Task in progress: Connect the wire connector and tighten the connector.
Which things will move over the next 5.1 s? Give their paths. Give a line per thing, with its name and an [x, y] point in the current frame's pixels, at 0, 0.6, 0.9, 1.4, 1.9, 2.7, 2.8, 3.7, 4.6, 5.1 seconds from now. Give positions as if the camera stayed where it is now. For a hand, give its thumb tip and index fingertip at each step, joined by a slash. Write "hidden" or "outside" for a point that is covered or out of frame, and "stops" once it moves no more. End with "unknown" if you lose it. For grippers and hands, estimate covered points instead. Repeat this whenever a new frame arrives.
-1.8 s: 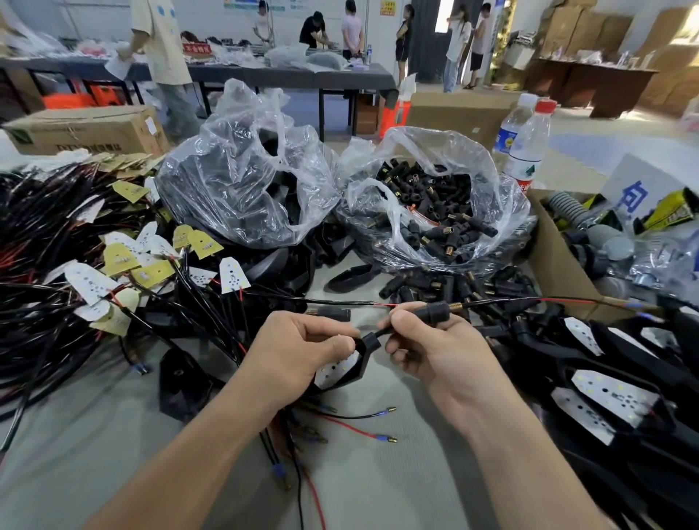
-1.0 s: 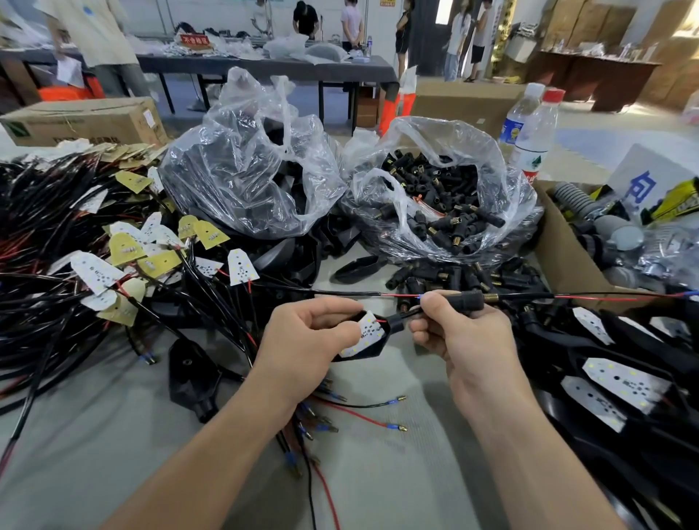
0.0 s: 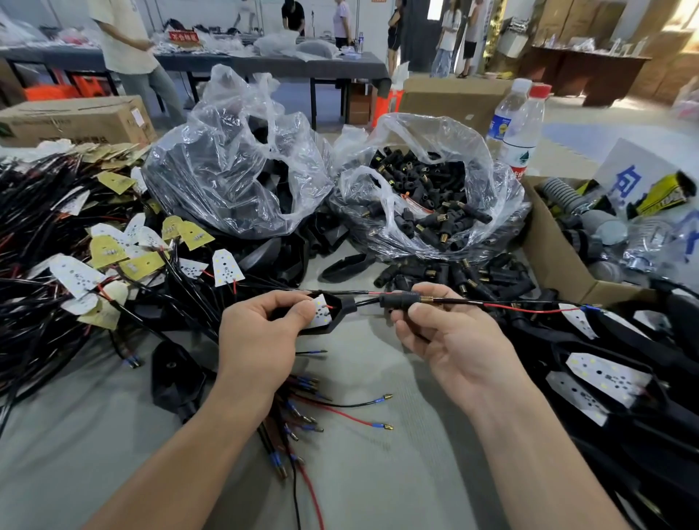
black lamp housing with white LED board and cable: [324, 313] [330, 315] [332, 317] [338, 324] [334, 329] [331, 333] [331, 333] [336, 321] [374, 290] [616, 320]
black cylindrical connector: [401, 299] [383, 303] [384, 304] [383, 309] [376, 312] [385, 313] [385, 314] [384, 310] [447, 292] outside
left hand: [313, 301]/[316, 291] [320, 304]/[322, 293] [323, 305]/[324, 296] [330, 308]/[335, 297] [328, 310]/[338, 303] [328, 309]/[345, 307] [327, 309]/[345, 308] [343, 324]/[352, 307] [365, 273]/[383, 293] [590, 338]/[582, 318]
right hand: [405, 313]/[411, 289] [388, 321]/[388, 294] [391, 310]/[391, 294] [391, 308]/[391, 300] [386, 309]/[383, 303] [388, 333]/[387, 305] [389, 338]/[387, 309] [383, 331]/[377, 302] [503, 315]/[487, 298] outside

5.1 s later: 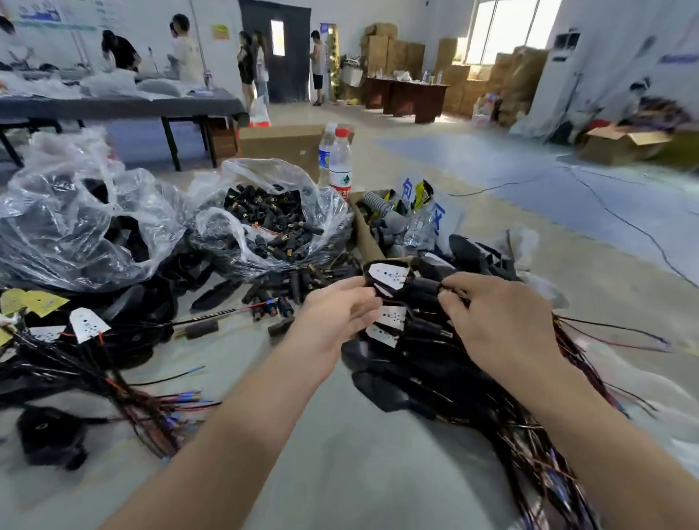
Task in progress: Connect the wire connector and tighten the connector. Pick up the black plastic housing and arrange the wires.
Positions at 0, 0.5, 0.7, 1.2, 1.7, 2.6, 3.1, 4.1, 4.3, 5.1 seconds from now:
black cylindrical connector: [426, 288] [417, 300] [417, 300] [417, 300] hidden hidden hidden hidden hidden hidden
black cable with white and yellow LED board: [164, 325] [164, 325] [164, 325] [170, 326] [191, 294] [206, 291] [196, 310] [209, 330] [226, 342] [253, 269]
black plastic lamp housing: hidden hidden hidden hidden [127, 324] [127, 324] [127, 324] [127, 324] [127, 324] [151, 334]
black cylindrical connector: [200, 329] [200, 329] [197, 329] [189, 330] [210, 315] stops
left hand: [370, 294]/[368, 283] [330, 311]/[326, 333] [254, 324]/[255, 341] [156, 371]/[152, 328] [126, 368]/[95, 311] [148, 324]/[140, 328] [119, 274]/[104, 281] [144, 286]/[161, 286] [124, 303]/[142, 294] [166, 343]/[171, 313]
right hand: [445, 286]/[443, 288] [361, 339]/[339, 321] [293, 356]/[268, 334] [214, 336]/[191, 317] [246, 296]/[234, 294] [232, 313]/[228, 319] [231, 320]/[229, 333] [247, 334]/[237, 339] [270, 335]/[257, 340] [235, 271]/[220, 262]

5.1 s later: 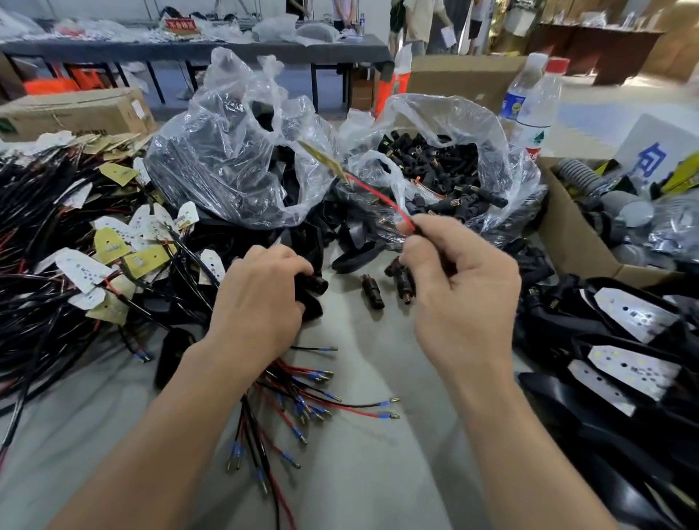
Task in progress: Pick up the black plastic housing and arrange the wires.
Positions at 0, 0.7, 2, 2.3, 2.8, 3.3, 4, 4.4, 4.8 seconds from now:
black cable with white and yellow LED board: [428, 240] [443, 308] [357, 281] [436, 254] [461, 237] [469, 251] [458, 254] [440, 264] [438, 243]
black plastic lamp housing: [306, 304] [348, 315] [348, 321] [358, 332] [361, 324] [382, 307] [381, 297] [378, 299] [387, 288]
left hand: [301, 301]/[312, 269] [341, 288]/[349, 286] [339, 299]/[345, 280] [352, 289]/[350, 287] [363, 350]/[354, 283] [363, 329]/[364, 291] [374, 322]/[370, 276] [378, 317]/[370, 280] [353, 299]/[367, 273]
right hand: [415, 239]/[400, 223] [462, 238]/[451, 230] [355, 286]/[367, 304] [437, 256]/[436, 259] [420, 269]/[432, 258] [428, 275]/[438, 263] [415, 280]/[422, 268] [377, 295]/[380, 288] [387, 275]/[389, 255]

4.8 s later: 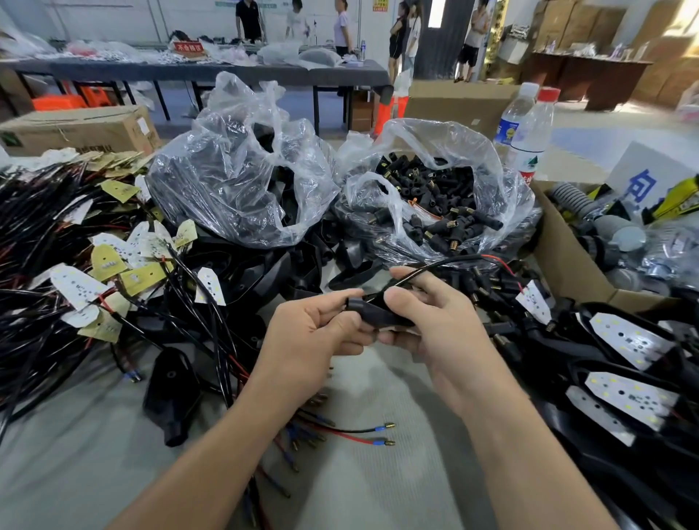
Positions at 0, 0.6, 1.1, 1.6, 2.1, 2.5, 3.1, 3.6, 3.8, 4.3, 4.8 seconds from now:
black cable with white and yellow LED board: [435, 264] [349, 282] [314, 286] [358, 396] [371, 426] [360, 424] [356, 427] [368, 440] [381, 437] [414, 372] [405, 359]
black plastic lamp housing: [382, 313] [438, 298] [452, 294] [430, 320] [380, 358] [369, 337] [365, 320] [356, 330] [353, 331] [307, 302] [326, 309]
left hand: [349, 319]/[364, 293] [264, 277]/[285, 278] [238, 285]/[255, 299] [364, 307]/[374, 325] [356, 317]/[368, 307] [347, 313]/[354, 305] [365, 311]/[376, 283] [360, 315]/[365, 286] [349, 310]/[357, 296] [310, 298]/[291, 282] [330, 311]/[311, 292]
right hand: [384, 296]/[386, 275] [443, 283]/[436, 286] [452, 281]/[456, 286] [419, 299]/[408, 291] [366, 319]/[366, 308] [364, 344]/[367, 303] [359, 311]/[349, 287] [361, 339]/[334, 309] [363, 330]/[344, 313] [379, 359]/[373, 353] [367, 338]/[354, 297]

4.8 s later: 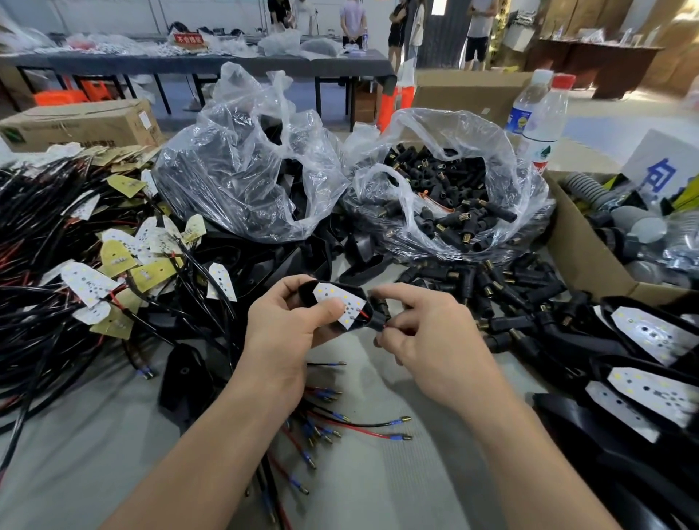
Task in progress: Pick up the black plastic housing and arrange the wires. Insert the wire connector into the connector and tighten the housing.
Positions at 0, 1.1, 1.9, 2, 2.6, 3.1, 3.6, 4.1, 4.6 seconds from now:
black cable with white and yellow LED board: [421, 355] [392, 295] [343, 379] [349, 385] [361, 411] [382, 406] [353, 424] [351, 440] [348, 442]
black plastic lamp housing: [339, 305] [389, 409] [386, 507] [387, 512] [391, 528] [395, 528] hidden hidden hidden
black cylindrical connector: hidden hidden hidden [431, 334] [420, 323] [410, 312] [402, 314] [411, 303] [409, 297]
left hand: [343, 307]/[323, 287] [406, 387]/[394, 379] [345, 308]/[360, 308] [354, 321]/[365, 306] [372, 334]/[384, 334] [367, 312]/[373, 314] [340, 299]/[347, 299] [364, 317]/[374, 308] [353, 312]/[360, 306]
right hand: [381, 334]/[367, 292] [396, 313]/[371, 309] [398, 331]/[378, 335] [438, 331]/[413, 327] [379, 319]/[370, 311] [369, 311]/[375, 328] [408, 333]/[407, 302] [418, 298]/[423, 289] [416, 294]/[417, 287]

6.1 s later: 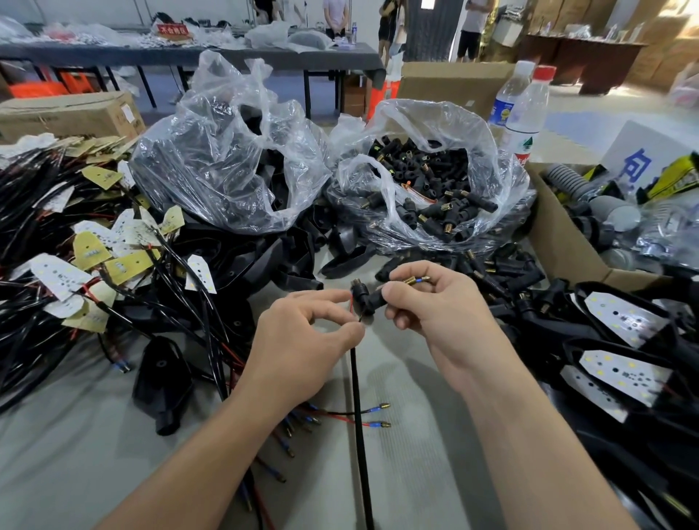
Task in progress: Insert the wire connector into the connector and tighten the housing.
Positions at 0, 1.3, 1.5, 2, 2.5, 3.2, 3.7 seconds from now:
black cable with white and yellow LED board: [357, 410] [357, 402] [352, 413] [363, 405] [375, 375] [384, 402] [384, 399]
black plastic lamp housing: hidden [374, 528] hidden hidden hidden outside outside
black cylindrical connector: [382, 296] [376, 296] [365, 306] [379, 301] [389, 287] [388, 301] [384, 294]
left hand: [360, 327]/[362, 324] [335, 288]/[344, 294] [337, 289]/[348, 292] [331, 306]/[339, 286] [338, 305]/[343, 284] [338, 319]/[345, 320] [351, 327]/[356, 328]
right hand: [382, 294]/[389, 282] [378, 287]/[368, 272] [368, 295]/[360, 279] [392, 280]/[378, 281] [413, 271]/[400, 268] [399, 280]/[385, 277] [403, 279]/[391, 278]

